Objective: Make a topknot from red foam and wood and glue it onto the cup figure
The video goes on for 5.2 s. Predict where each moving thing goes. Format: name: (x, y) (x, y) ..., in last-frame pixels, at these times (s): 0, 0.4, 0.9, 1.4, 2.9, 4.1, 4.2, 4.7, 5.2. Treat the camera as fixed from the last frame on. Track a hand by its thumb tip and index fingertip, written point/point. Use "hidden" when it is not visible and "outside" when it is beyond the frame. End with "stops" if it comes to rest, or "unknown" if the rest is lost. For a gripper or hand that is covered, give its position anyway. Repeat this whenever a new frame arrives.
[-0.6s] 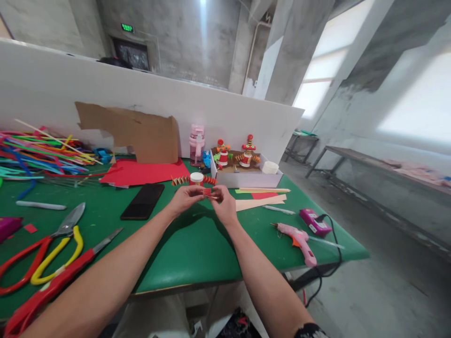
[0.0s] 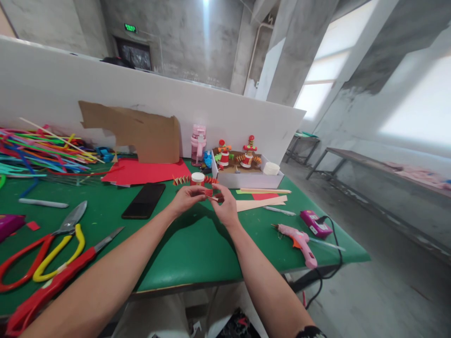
pink hot glue gun: (300, 239) (300, 239) (300, 239) (300, 239) (300, 239) (299, 241) (298, 240) (279, 226) (237, 206)
right hand: (210, 197)/(210, 185) (211, 197)/(208, 191) (212, 196)/(210, 191) (212, 195)/(215, 194) (210, 197)/(209, 194) (305, 255)/(306, 256) (304, 255)/(307, 256) (281, 234)/(273, 232) (233, 215)/(232, 216)

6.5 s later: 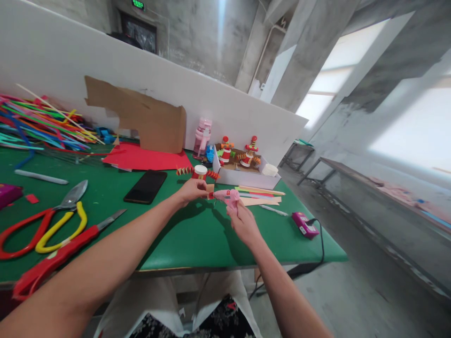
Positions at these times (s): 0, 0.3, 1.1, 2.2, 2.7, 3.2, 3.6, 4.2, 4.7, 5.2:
small red foam and wood topknot piece: (211, 191) (210, 191) (211, 190) (208, 189) (208, 187) (209, 188) (202, 182) (205, 186) (207, 191) (210, 193)
pink hot glue gun: (232, 198) (232, 198) hidden (238, 199) (252, 204) (275, 223) stops
left hand: (210, 195)/(207, 193) (211, 195)/(207, 193) (210, 195)/(207, 193) (210, 195)/(210, 191) (212, 193)/(210, 189) (211, 192)/(210, 189) (204, 184)/(201, 182) (206, 188)/(202, 188) (203, 188)/(207, 189) (201, 189)/(207, 192)

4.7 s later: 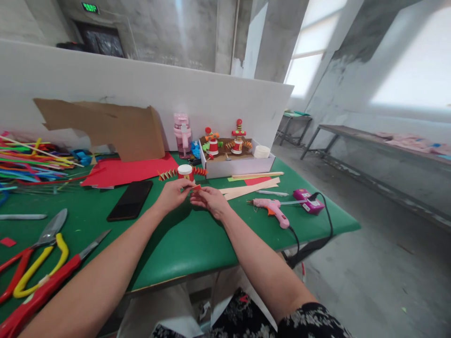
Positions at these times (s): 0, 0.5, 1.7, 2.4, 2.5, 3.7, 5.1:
left hand: (191, 188)/(196, 188) (190, 189)/(197, 191) (202, 189)/(198, 191) stops
right hand: (195, 189)/(195, 190) (202, 183)/(197, 189) (199, 186)/(202, 188) (197, 191)/(201, 185) (196, 192)/(201, 186) (197, 189)/(200, 190) (196, 188)/(199, 190)

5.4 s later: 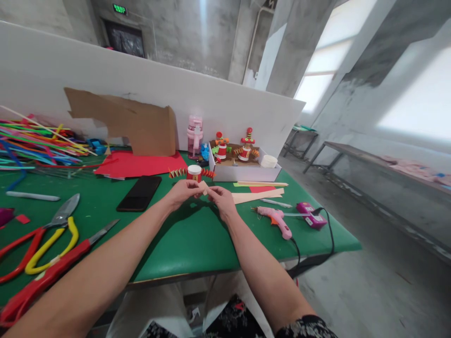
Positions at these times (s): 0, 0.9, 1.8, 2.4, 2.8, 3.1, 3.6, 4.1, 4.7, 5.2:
scissors with red and yellow handles: (55, 223) (55, 223) (55, 223) (55, 223) (55, 223) (55, 223) (55, 223) (55, 223) (55, 226) (85, 264)
left hand: (207, 189)/(202, 192) (208, 193)/(204, 195) (207, 190)/(201, 192) (209, 190)/(202, 192) (208, 190)/(203, 191) (208, 188)/(203, 189) (205, 181)/(203, 181) (75, 242)/(75, 245) (51, 229)/(43, 240) unknown

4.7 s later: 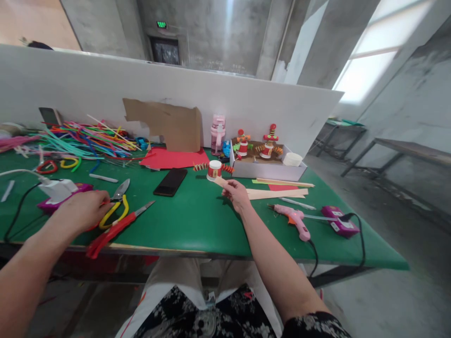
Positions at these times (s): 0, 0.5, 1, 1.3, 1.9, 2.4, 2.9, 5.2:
small red foam and wood topknot piece: (221, 181) (219, 183) (216, 230) (220, 252) (216, 262) (215, 264) (215, 263) (220, 186)
scissors with red and yellow handles: (114, 200) (132, 230) (156, 271) (183, 292) (190, 294) (192, 295) (192, 295) (121, 194)
right hand: (219, 183)/(225, 184) (221, 180)/(225, 183) (221, 233)/(225, 225) (224, 256)/(226, 250) (222, 268)/(225, 261) (223, 270)/(227, 263) (224, 271)/(227, 263) (228, 182)/(214, 179)

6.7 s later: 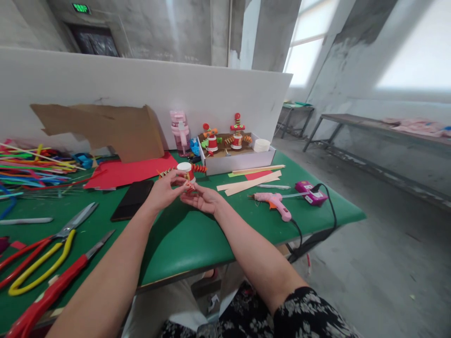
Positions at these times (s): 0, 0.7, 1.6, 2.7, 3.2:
small red foam and wood topknot piece: (191, 186) (189, 180) (173, 174) (182, 176) (184, 177)
pink hot glue gun: (275, 201) (275, 201) (275, 201) (259, 189) (219, 182)
left hand: (191, 185)/(188, 177) (192, 186)/(188, 177) (179, 175)/(177, 170) (181, 176)/(181, 172) (183, 177)/(182, 174)
right hand: (194, 184)/(184, 186) (196, 178)/(188, 182) (216, 184)/(211, 193) (261, 195)/(259, 197) (216, 189)/(216, 188)

